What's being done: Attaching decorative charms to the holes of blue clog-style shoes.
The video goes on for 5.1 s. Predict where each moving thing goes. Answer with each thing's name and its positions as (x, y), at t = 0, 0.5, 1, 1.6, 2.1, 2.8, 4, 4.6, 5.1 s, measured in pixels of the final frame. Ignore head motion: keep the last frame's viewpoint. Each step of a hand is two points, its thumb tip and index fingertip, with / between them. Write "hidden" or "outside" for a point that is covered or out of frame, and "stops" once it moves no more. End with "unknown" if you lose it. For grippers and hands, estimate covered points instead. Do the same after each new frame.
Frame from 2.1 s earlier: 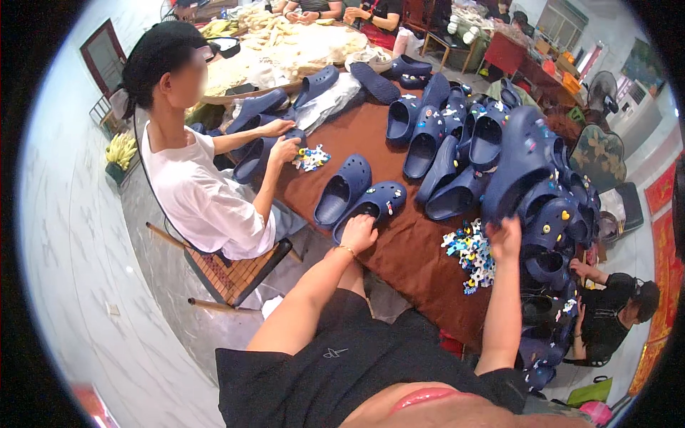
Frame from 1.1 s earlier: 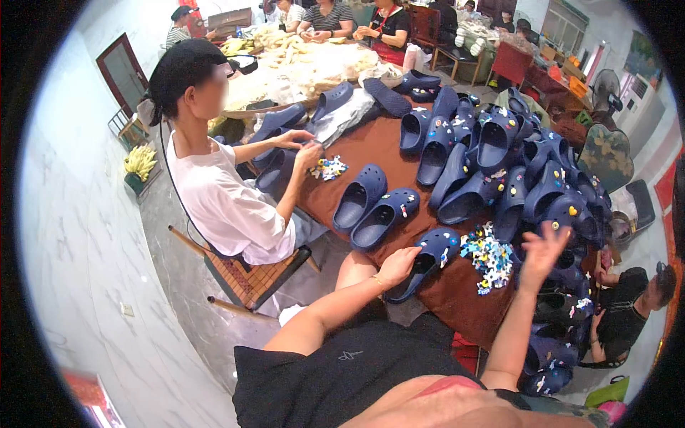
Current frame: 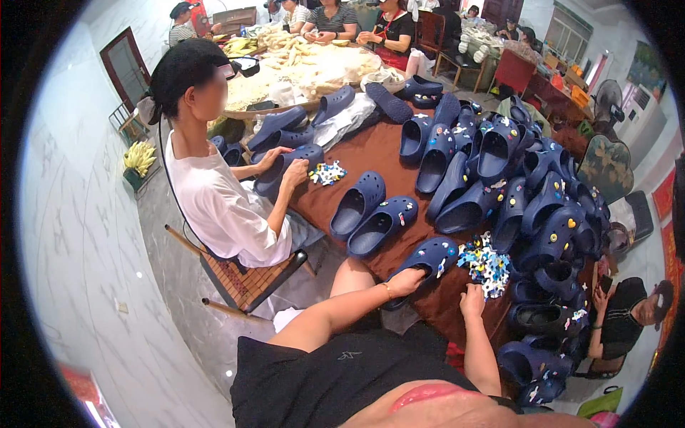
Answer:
navy clog with blue and white charms: (426, 267) (420, 267) (419, 266) (414, 268) (410, 269) (409, 272) (412, 273) (401, 221) (370, 189)
left hand: (423, 281)/(423, 279) (411, 285)/(415, 282) (414, 277)/(419, 273) (410, 276)/(414, 271) (412, 282)/(415, 278) (411, 284)/(415, 278) (418, 282)/(424, 276) (406, 234)/(413, 222) (373, 193)/(379, 191)
right hand: (464, 297)/(470, 287) (474, 298)/(479, 296) (476, 278)/(472, 284) (458, 260)/(457, 260) (434, 249)/(433, 247) (426, 251)/(428, 252) (430, 255)/(432, 255) (469, 296)/(468, 293) (521, 273)/(523, 271)

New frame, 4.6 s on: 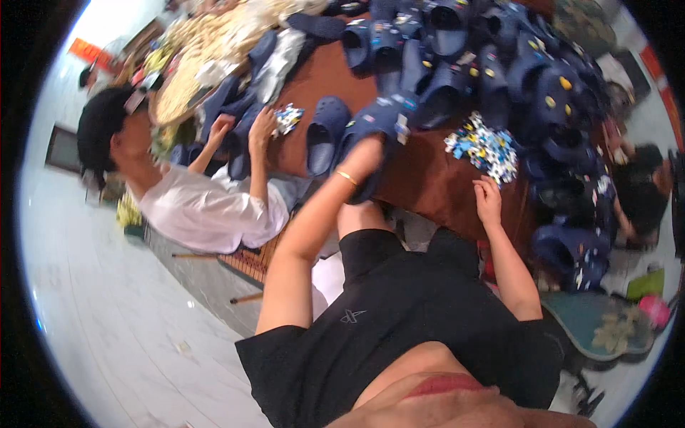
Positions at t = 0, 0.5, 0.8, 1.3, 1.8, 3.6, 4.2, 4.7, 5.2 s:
navy clog with blue and white charms: (375, 134) (332, 115) (348, 110) (338, 119) stops
navy clog with yellow heart charm: (554, 98) (554, 98) (556, 99) (509, 104) (423, 182) (415, 179) (415, 181) (412, 181) (397, 148)
left hand: (386, 145)/(389, 130) (336, 118)/(343, 112) (339, 113)/(341, 110) (409, 172)/(399, 138) (398, 195)/(397, 178) (417, 199)/(412, 198) (419, 202)/(414, 201) (423, 198)/(419, 199) unknown
right hand: (480, 187)/(478, 183) (528, 147)/(530, 144) (552, 115)/(547, 116) (505, 138)/(502, 137) (445, 180)/(442, 180) (455, 152)/(453, 150) (463, 165)/(462, 163) (421, 151)/(421, 150) (432, 163)/(419, 156)

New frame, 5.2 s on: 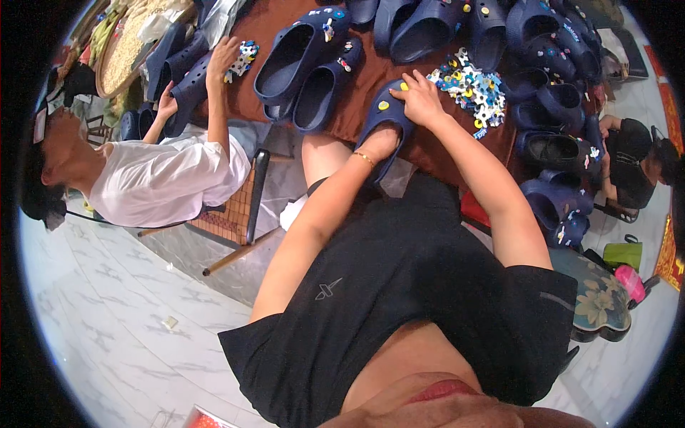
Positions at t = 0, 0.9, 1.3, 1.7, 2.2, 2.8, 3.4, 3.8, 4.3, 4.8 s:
navy clog with blue and white charms: (300, 53) (300, 53) (300, 53) (300, 53) (300, 53) (300, 53) (300, 53) (300, 53) (274, 34) outside
navy clog with white and red charms: (326, 88) (326, 88) (326, 88) (326, 88) (326, 88) (326, 88) (326, 88) (326, 88) (311, 76) outside
navy clog with yellow heart charm: (372, 86) (332, 9) (342, 27) (345, 27) (338, 9) (352, 25) stops
navy clog with white, green and yellow charms: (532, 29) (532, 29) (532, 29) (532, 29) (532, 29) (534, 24) (412, 121) (400, 121) stops
blue and white lettering charm: hidden outside outside (378, 6) outside hidden hidden hidden hidden hidden
right hand: (410, 100)/(395, 93) (442, 139)/(439, 129) (436, 139)/(434, 130) (435, 139)/(432, 130) (442, 126)/(441, 119) (508, 43)/(501, 42) (418, 162)/(422, 147) (425, 145)/(424, 141) (424, 148)/(421, 146) (423, 155)/(421, 152)

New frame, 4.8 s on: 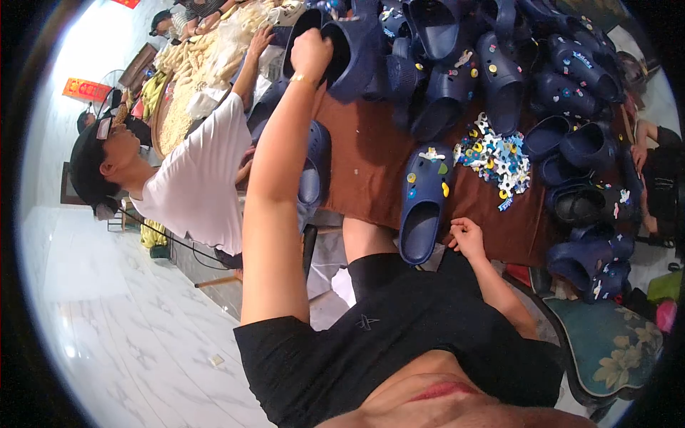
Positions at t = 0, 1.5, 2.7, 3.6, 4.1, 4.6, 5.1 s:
navy clog with blue and white charms: (305, 37) (358, 67) (358, 67) hidden hidden hidden hidden
navy clog with white and red charms: (353, 53) (380, 96) stops
plain navy clog: (314, 163) (318, 156) (370, 172) (427, 204) stops
navy clog with white, green and yellow charms: (424, 202) (427, 198) (425, 113) stops
blue and white lettering charm: (505, 203) (505, 203) (505, 203) (504, 202) (465, 200) (464, 196) (464, 202)
left hand: (331, 39)/(320, 40) (339, 163)/(332, 169) (375, 199)/(370, 193) (440, 209)/(433, 207) stops
right hand: (454, 227)/(453, 224) (431, 221)/(453, 205) (462, 184)/(463, 180) (504, 197)/(515, 199) (467, 194)/(474, 192) (468, 193)/(481, 190) (507, 182)/(519, 181)

